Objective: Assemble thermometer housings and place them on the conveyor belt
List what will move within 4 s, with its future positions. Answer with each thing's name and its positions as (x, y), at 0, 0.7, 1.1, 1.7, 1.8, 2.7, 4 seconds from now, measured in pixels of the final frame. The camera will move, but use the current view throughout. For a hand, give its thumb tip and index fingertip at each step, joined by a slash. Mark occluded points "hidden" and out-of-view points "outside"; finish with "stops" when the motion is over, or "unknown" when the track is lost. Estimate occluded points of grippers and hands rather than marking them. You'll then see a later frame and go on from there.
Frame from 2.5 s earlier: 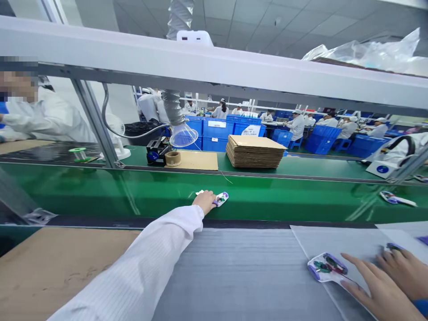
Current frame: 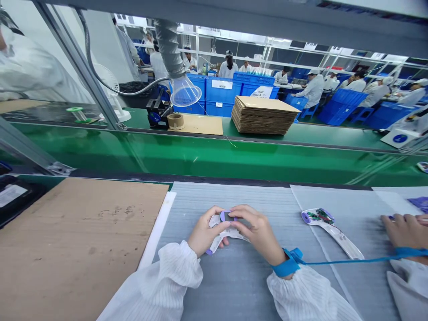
white and purple thermometer housing: (225, 225) (230, 229) (229, 230) (219, 216) (222, 217) (227, 220) (230, 238)
left hand: (232, 221)/(228, 217) (234, 229)/(233, 218) (235, 229)/(234, 220) (222, 217)/(220, 208) (222, 218)/(222, 209) (234, 226)/(230, 207) (237, 240)/(241, 228)
right hand: (233, 221)/(227, 215) (237, 217)/(236, 218) (238, 218)/(236, 221) (228, 220)/(234, 210) (225, 220)/(234, 207) (228, 228)/(231, 208) (233, 236)/(228, 222)

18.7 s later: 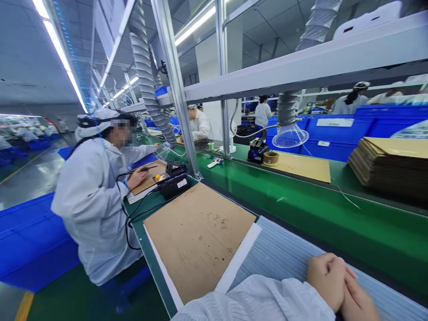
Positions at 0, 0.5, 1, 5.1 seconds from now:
white and purple thermometer housing: (215, 163) (215, 163) (215, 163) (355, 300)
left hand: (336, 262)/(360, 277) (337, 258)/(360, 278) (337, 259)/(359, 276) (363, 284)/(347, 270)
right hand: (334, 277)/(328, 276) (331, 276)/(323, 271) (331, 275)/(324, 270) (354, 313)/(356, 313)

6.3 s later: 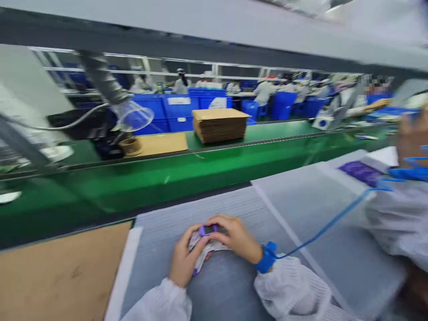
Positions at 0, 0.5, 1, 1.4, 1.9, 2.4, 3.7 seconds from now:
white and purple thermometer housing: (208, 240) (204, 243) (205, 243) (211, 242) (211, 244) (206, 242) (199, 240)
left hand: (206, 239)/(204, 231) (206, 240)/(206, 231) (206, 242)/(208, 231) (209, 246)/(212, 233) (210, 246)/(213, 234) (207, 242)/(208, 231) (209, 247)/(199, 228)
right hand: (207, 237)/(203, 228) (209, 239)/(205, 232) (211, 236)/(212, 235) (214, 231)/(215, 233) (215, 231)/(213, 235) (215, 234)/(212, 239) (204, 253)/(208, 237)

